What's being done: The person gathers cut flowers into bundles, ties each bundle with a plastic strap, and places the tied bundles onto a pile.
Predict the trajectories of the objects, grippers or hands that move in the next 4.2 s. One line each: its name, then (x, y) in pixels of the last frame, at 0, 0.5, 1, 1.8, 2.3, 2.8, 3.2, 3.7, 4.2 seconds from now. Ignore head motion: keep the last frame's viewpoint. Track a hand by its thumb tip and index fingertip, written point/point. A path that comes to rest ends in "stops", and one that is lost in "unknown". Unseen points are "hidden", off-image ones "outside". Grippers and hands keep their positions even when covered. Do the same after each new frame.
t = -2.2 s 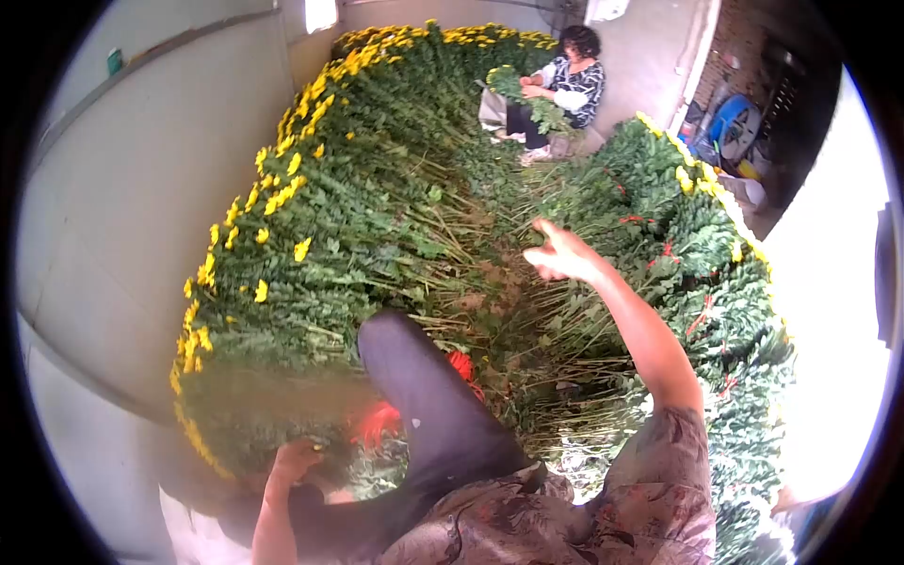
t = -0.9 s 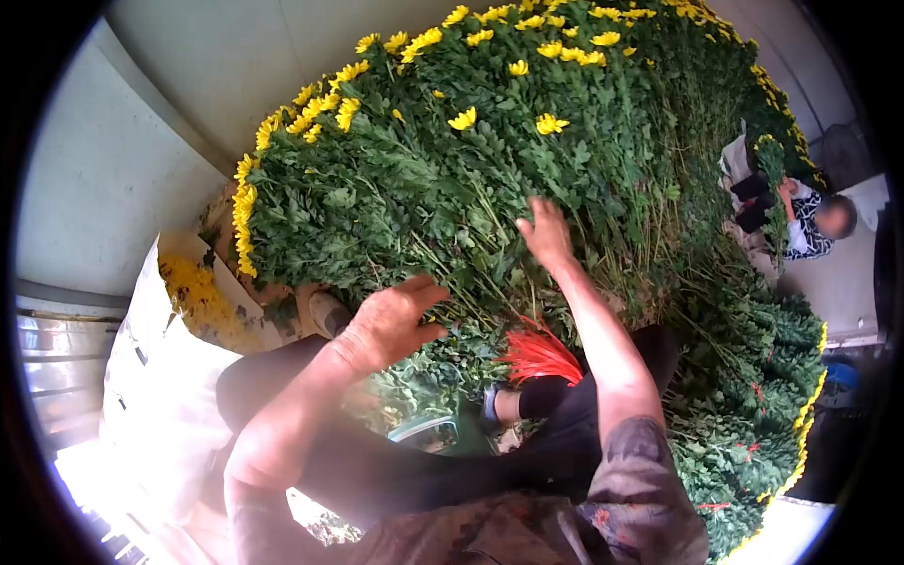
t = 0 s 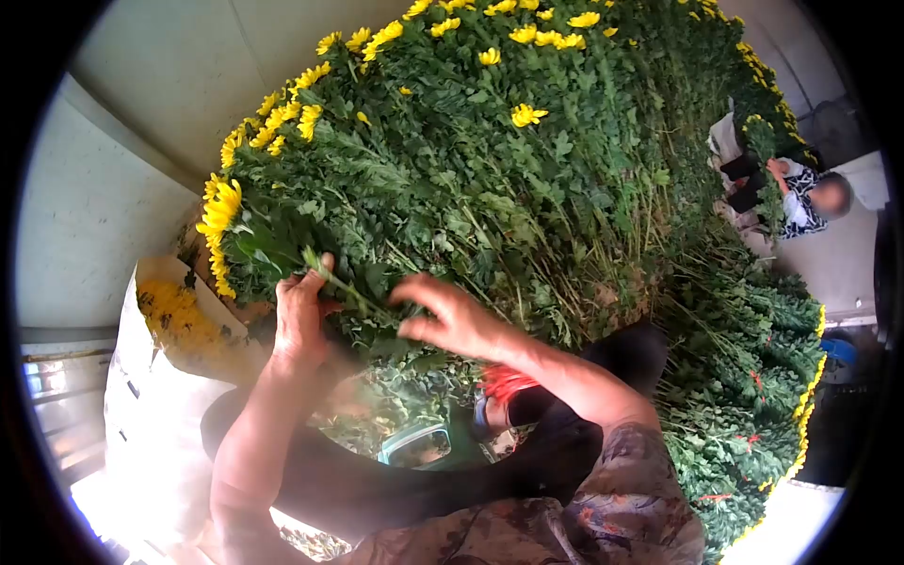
bunch of yellow chrysanthemums: (290, 251) (267, 251) (252, 248) (245, 249) (226, 244) (214, 254) (229, 249) (244, 245) (323, 222)
yellow chrysanthemum stems: hidden hidden hidden (382, 92) (302, 155) (339, 187) (334, 187) (413, 160) (474, 139)
left hand: (329, 257)/(343, 266) (306, 245)/(314, 250) (277, 255)/(278, 252) (273, 244)/(278, 235) (249, 230)/(270, 221) (239, 245)/(257, 237) (253, 247)/(274, 233) (271, 257)/(298, 212) (330, 210)/(320, 200)
right hand: (403, 325)/(399, 298) (420, 217)/(436, 189) (414, 220)/(431, 184) (408, 197)/(424, 164) (373, 268)/(388, 238) (395, 309)/(395, 294) (405, 311)/(403, 300) (454, 304)/(452, 297) (495, 284)/(495, 272)

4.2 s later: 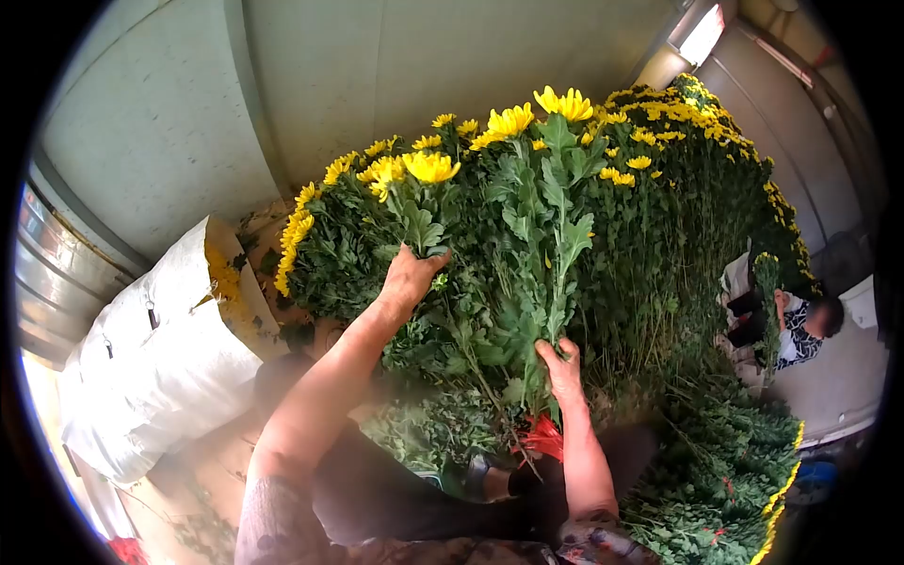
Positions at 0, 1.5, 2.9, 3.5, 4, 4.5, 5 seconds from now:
bunch of yellow chrysanthemums: (431, 261) (402, 241) (340, 220) (306, 247) (315, 239) (328, 239) (390, 244)
yellow chrysanthemum stems: hidden hidden (489, 257) (491, 291) (501, 262) (478, 262) (509, 257)
left hand: (444, 254)/(432, 245) (399, 250)/(418, 243) (370, 225)/(377, 220) (326, 242)/(336, 235) (345, 238)/(353, 235) (353, 240)/(364, 241) (403, 251)/(422, 249)
right hand: (538, 346)/(538, 339) (462, 371)/(463, 356) (488, 290)/(501, 286) (505, 336)/(519, 325) (505, 282)/(524, 279) (475, 291)/(505, 278) (486, 325)/(495, 312)

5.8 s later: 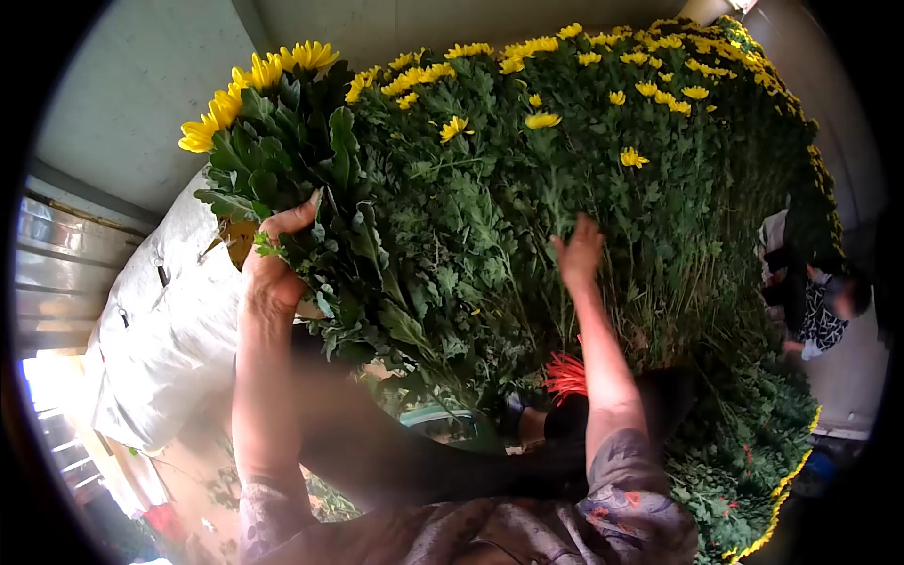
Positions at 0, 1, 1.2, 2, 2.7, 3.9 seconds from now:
bunch of yellow chrysanthemums: (308, 191) (250, 178) (280, 160) (334, 146) (354, 148) (364, 122)
yellow chrysanthemum stem: hidden hidden hidden (566, 207) (566, 207) (589, 139)
left hand: (310, 202)/(324, 183) (253, 183)/(258, 167) (287, 173)/(292, 159) (337, 164)/(345, 154) (352, 157)/(358, 144) (385, 125)/(402, 125)
right hand: (552, 240)/(580, 216) (428, 243)/(437, 210) (444, 231)/(453, 210) (537, 212)/(543, 201) (575, 262)/(587, 249) (576, 228)/(581, 204)

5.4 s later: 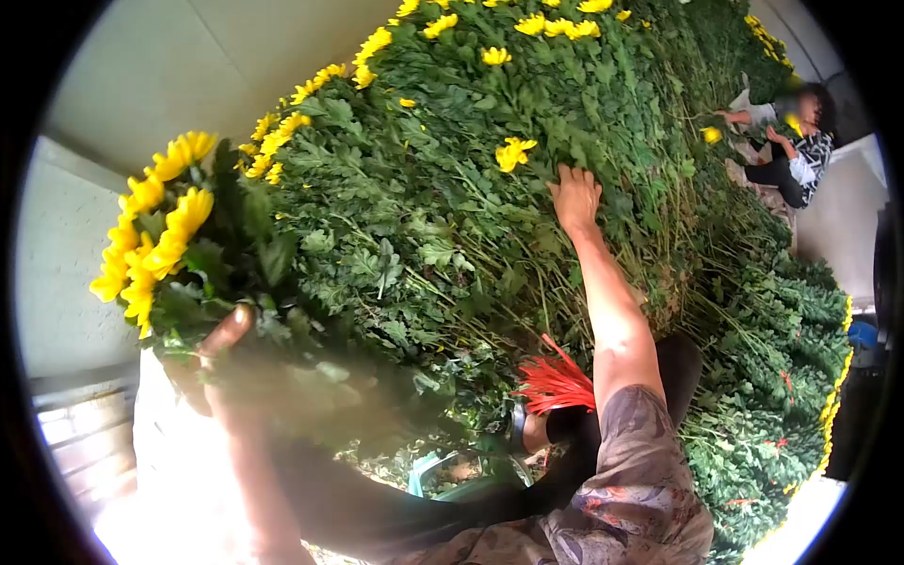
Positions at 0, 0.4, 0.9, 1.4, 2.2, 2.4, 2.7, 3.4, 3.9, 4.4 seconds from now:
bunch of yellow chrysanthemums: (247, 282) (220, 325) (215, 354) (154, 384) (161, 383) (157, 370) (158, 373) (160, 371) (158, 366) (149, 387)
yellow chrysanthemum stem: (558, 226) (448, 192) hidden hidden hidden hidden hidden hidden hidden hidden
yellow chrysanthemum stems: hidden hidden hidden hidden (382, 250) (369, 227) (353, 221) (426, 232) (454, 227) (435, 209)
left hand: (238, 314)/(248, 300) (237, 339)/(255, 297) (252, 401)/(246, 351) (165, 427)/(170, 402) (167, 383)/(166, 366) (178, 384)/(171, 368) (154, 377)/(173, 349) (171, 374)/(172, 350) (154, 393)/(191, 355) (172, 402)/(171, 382)
right hand: (552, 187)/(565, 166) (445, 235)/(429, 169) (294, 403)/(276, 371) (272, 450)/(258, 405) (433, 285)/(440, 270) (430, 291)/(437, 273) (434, 286)/(441, 255) (514, 286)/(515, 243) (457, 236)/(466, 206) (476, 262)/(484, 238)

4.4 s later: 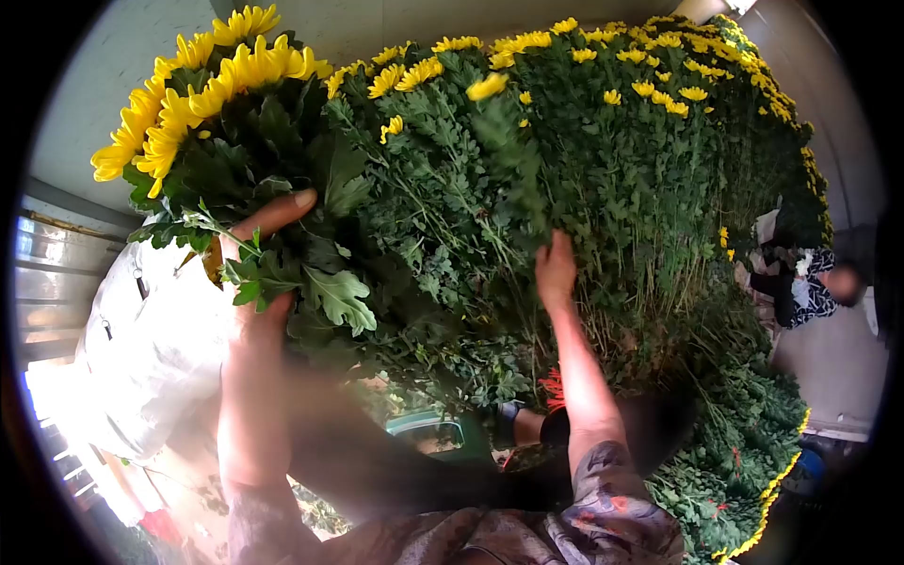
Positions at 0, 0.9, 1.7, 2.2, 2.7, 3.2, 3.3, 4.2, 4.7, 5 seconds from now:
bunch of yellow chrysanthemums: (268, 177) (258, 197) (247, 211) (266, 193) (241, 275) (190, 283) (184, 287) (268, 206) (235, 219) (227, 217)
yellow chrysanthemum stems: (525, 191) (555, 113) (473, 256) hidden hidden hidden hidden hidden hidden hidden
white chrysanthemum stems: hidden (756, 181) (756, 181) (548, 208) (371, 451) hidden hidden hidden hidden hidden
yellow chrysanthemum stems: hidden hidden hidden hidden hidden hidden hidden (508, 179) (535, 173) (520, 176)
left hand: (294, 206)/(300, 187) (207, 236)/(292, 187) (283, 214)/(261, 189) (269, 199)/(313, 187) (300, 294)/(251, 264) (255, 308)/(240, 289) (247, 306)/(234, 286) (293, 240)/(306, 227) (268, 262)/(264, 234) (250, 235)/(252, 198)
right hand: (540, 248)/(554, 231) (624, 193)/(619, 158) (492, 270)/(515, 245) (555, 224)/(563, 216) (341, 447)/(300, 407) (214, 550)/(192, 547) (219, 553)/(196, 550) (515, 234)/(516, 222) (539, 234)/(540, 224) (527, 209)/(536, 202)

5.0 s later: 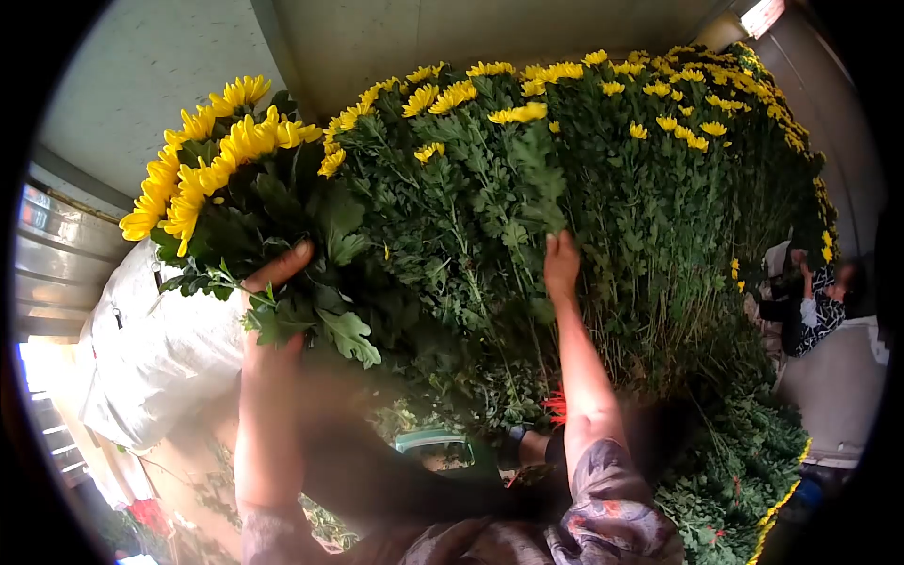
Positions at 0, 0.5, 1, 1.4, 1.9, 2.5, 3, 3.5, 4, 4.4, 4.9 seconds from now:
bunch of yellow chrysanthemums: (275, 226) (304, 214) (310, 212) (306, 211) (329, 210) (292, 230) (248, 240) (259, 235) (252, 244) (307, 322) hidden
yellow chrysanthemum stems: (547, 205) (531, 204) (600, 168) (430, 211) hidden hidden hidden hidden hidden hidden hidden
yellow chrysanthemum stem: hidden hidden hidden hidden hidden hidden (491, 213) (491, 153) (404, 217) hidden hidden
left hand: (300, 247)/(301, 210) (337, 237)/(341, 210) (342, 235)/(340, 216) (355, 236)/(355, 222) (318, 294)/(328, 241) (321, 284)/(324, 267) (248, 271)/(263, 260) (267, 267)/(288, 239) (279, 298)/(308, 276) (303, 410)/(374, 366) unknown
right hand: (551, 238)/(560, 231) (524, 230)/(550, 220) (597, 226)/(609, 208) (465, 346)/(453, 336) (422, 319)/(420, 313) (373, 377)/(389, 366) (508, 263)/(520, 248) (531, 293)/(541, 256) (431, 334)/(442, 270) (439, 436)/(439, 385) unknown

